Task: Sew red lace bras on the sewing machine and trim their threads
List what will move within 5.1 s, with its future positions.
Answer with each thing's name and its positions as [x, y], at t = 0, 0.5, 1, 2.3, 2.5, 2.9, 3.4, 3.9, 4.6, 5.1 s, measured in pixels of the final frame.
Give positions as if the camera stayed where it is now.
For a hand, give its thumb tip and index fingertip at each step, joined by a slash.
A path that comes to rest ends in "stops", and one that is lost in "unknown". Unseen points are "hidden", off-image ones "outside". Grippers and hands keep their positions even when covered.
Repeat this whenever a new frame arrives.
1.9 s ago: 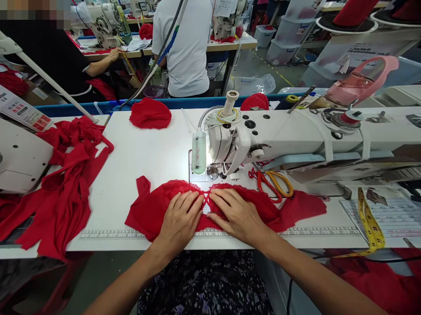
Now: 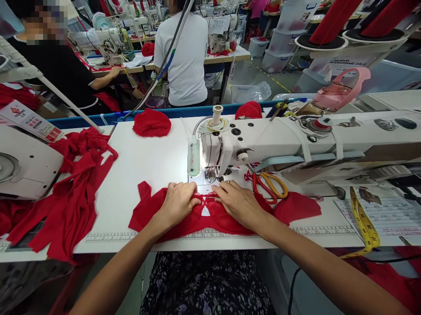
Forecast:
red lace bra: [205, 205] [208, 211] [190, 236] [174, 240] [128, 194] [166, 160] [171, 164] [164, 164] [163, 165] [166, 161]
awl with maroon handle: [218, 202] [225, 206] hidden [211, 220] [218, 212] [228, 211] [211, 205] hidden hidden hidden
left hand: [199, 197]/[195, 197] [204, 205]/[207, 210] [173, 198]/[181, 196] [165, 199]/[166, 200] [135, 140]/[135, 142] [192, 186]/[195, 188] [192, 193]/[199, 194] [193, 192]/[194, 193] [194, 193]/[194, 193] [202, 184]/[202, 188]
right hand: [220, 196]/[216, 192] [232, 203]/[232, 206] unknown

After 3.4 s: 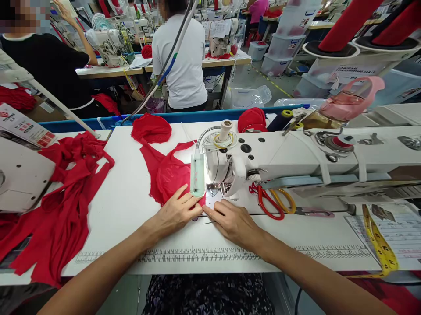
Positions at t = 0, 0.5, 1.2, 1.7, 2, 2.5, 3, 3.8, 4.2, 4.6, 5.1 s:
red lace bra: [171, 175] [163, 175] [161, 176] [165, 172] stops
awl with maroon handle: [214, 222] hidden hidden hidden hidden hidden [221, 210] stops
left hand: [193, 208]/[200, 209] [194, 207]/[195, 207] [195, 207]/[195, 206] [204, 198]/[203, 202] [201, 198]/[201, 202] [205, 195]/[202, 203] [198, 200]/[203, 201] [200, 201]/[209, 199] [201, 196]/[209, 192] [199, 197]/[208, 196] unknown
right hand: [213, 215]/[204, 209] [211, 195]/[204, 191] [219, 197]/[212, 197] [222, 206]/[210, 197] [221, 209]/[210, 196] [222, 209]/[211, 196] [223, 204]/[214, 199] [221, 206]/[211, 195] [223, 202]/[219, 205] [224, 202]/[226, 212] [228, 200]/[227, 208]

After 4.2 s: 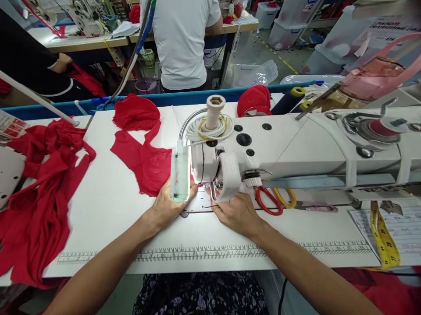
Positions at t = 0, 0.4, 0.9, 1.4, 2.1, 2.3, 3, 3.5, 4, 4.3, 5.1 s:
red lace bra: [149, 162] [148, 164] [148, 164] [147, 163] [135, 204] [130, 220] [170, 252] [194, 230] [194, 222] [194, 220] [194, 226]
awl with maroon handle: [213, 207] [214, 207] [212, 210] [222, 199] [211, 241] [168, 281] hidden hidden hidden hidden hidden
right hand: [216, 198]/[212, 199] [216, 198]/[219, 207] [221, 196]/[220, 205] [227, 190]/[221, 195] [204, 213]/[196, 209] [159, 255]/[159, 244] [233, 230]/[228, 222] [226, 221]/[214, 215] [200, 198]/[201, 201] [198, 200]/[200, 201] [201, 209]/[197, 207]

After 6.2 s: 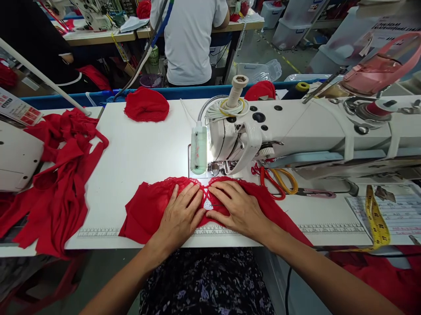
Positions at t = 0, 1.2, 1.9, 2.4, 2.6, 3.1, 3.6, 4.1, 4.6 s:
left hand: [202, 208]/[204, 192] [205, 216]/[203, 187] [213, 267]/[225, 261] [192, 261]/[205, 258] [187, 251]/[200, 250] [199, 217]/[204, 197] [201, 222]/[200, 190] stops
right hand: [209, 212]/[209, 188] [215, 223]/[209, 189] [342, 188]/[291, 166] unknown

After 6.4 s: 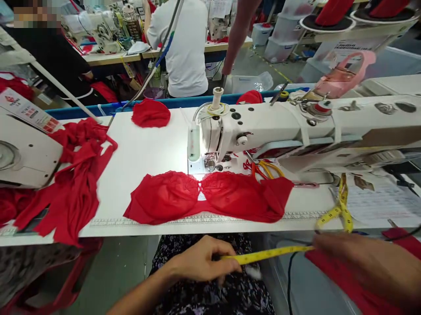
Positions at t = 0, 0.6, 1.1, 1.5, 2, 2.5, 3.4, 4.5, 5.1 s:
yellow measuring tape: [322, 229] [335, 227] [339, 223] [339, 219] [339, 214] [338, 214] [337, 211] [344, 208] [344, 208]
left hand: [245, 267]/[244, 277] [205, 256]/[211, 260] [200, 224]/[202, 217] [198, 224]/[197, 210] [196, 224]/[200, 207] [197, 223]/[201, 203] [196, 220]/[201, 202] [196, 216]/[198, 204] [193, 219]/[198, 207]
right hand: [315, 246]/[310, 246] [227, 266]/[224, 269] [218, 219]/[223, 230] [213, 202]/[216, 210] [217, 201]/[221, 208] [217, 201]/[221, 208] [217, 198]/[222, 205] [209, 201]/[205, 201] [200, 201]/[193, 197]

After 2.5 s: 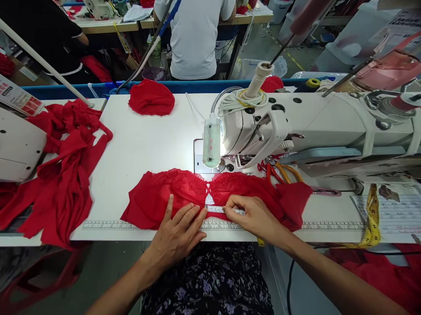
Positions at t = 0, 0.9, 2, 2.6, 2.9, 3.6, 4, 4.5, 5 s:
yellow measuring tape: [367, 231] [367, 227] [379, 227] stops
left hand: [205, 231]/[209, 210] [203, 228]/[210, 209] [203, 224]/[206, 211] [200, 227]/[206, 214] [200, 233]/[204, 218] [198, 231]/[204, 216] [206, 210]/[200, 180] unknown
right hand: [228, 208]/[232, 216] [227, 204]/[233, 213] [219, 208]/[213, 206] [208, 207]/[200, 202] [207, 216]/[200, 203] [222, 205]/[210, 192] [214, 214]/[210, 183] stops

